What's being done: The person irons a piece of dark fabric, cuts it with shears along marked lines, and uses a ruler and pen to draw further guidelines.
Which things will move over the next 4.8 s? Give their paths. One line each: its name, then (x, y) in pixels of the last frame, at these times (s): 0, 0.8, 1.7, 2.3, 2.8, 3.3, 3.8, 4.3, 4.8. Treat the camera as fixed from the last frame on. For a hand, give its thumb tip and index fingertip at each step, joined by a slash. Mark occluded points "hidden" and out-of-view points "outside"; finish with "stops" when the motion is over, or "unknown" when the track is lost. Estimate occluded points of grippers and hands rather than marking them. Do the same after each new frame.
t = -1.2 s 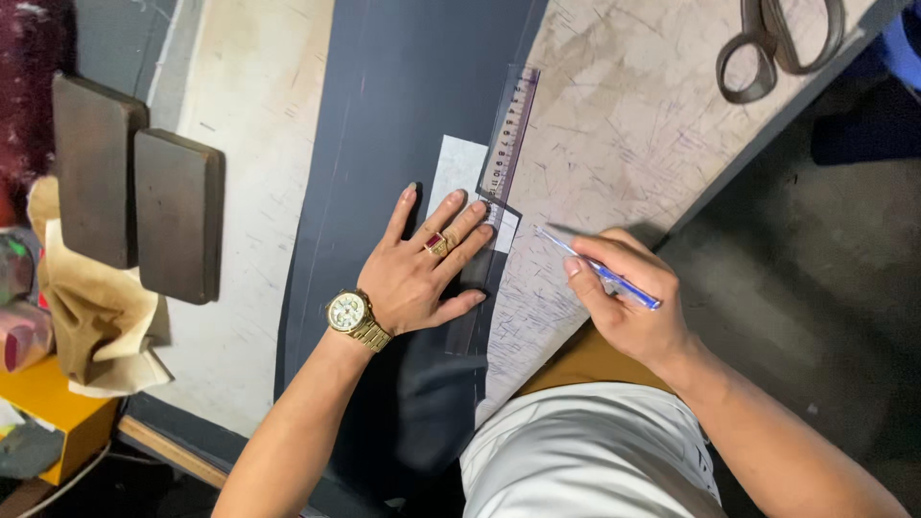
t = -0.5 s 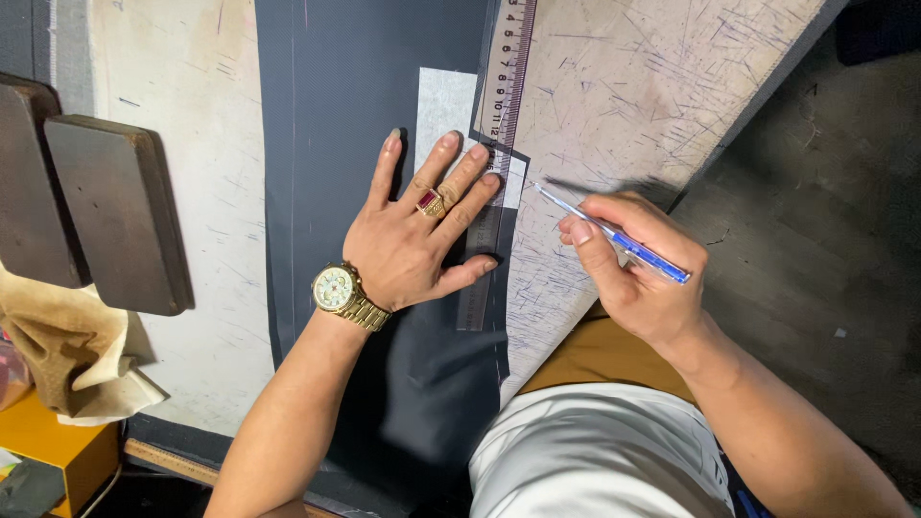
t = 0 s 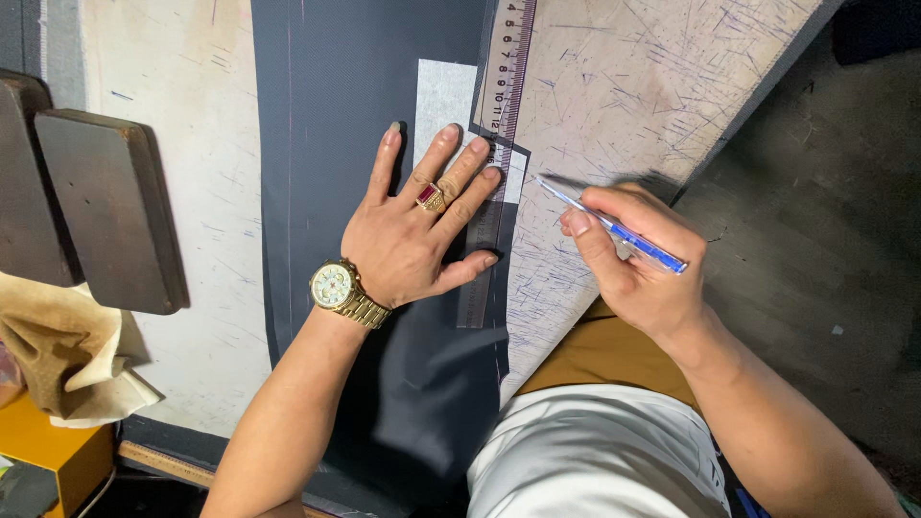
blue and silver pen: (613, 227) (575, 209) (553, 211) (531, 255) (566, 233) (562, 229) (566, 240) (556, 244) (558, 251)
right hand: (578, 217)/(582, 201) (552, 195)/(560, 174) (533, 202)/(535, 182) (523, 221)/(521, 197) (545, 201)/(548, 185) (533, 210)/(534, 189) (543, 214)/(549, 196) (533, 218)/(535, 196) (522, 237)/(522, 212)

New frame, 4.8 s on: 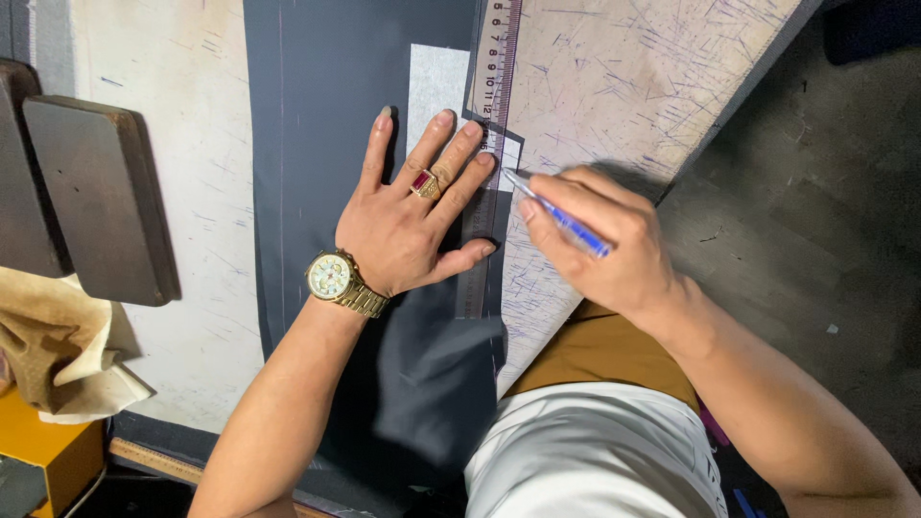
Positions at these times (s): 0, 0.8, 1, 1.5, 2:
blue and silver pen: (557, 214) (739, 153) outside hidden hidden
clear plastic ruler: (489, 142) (213, 285) (212, 327) (212, 326) hidden
dark fabric piece with white patch: (366, 165) (366, 165) (366, 165) (376, 213) (648, 130)
left hand: (497, 244)/(492, 154) (273, 346)/(230, 308) (273, 388)/(254, 388) (336, 449)/(330, 443) unknown
right hand: (520, 222)/(520, 196) (693, 138)/(698, 150) outside outside outside

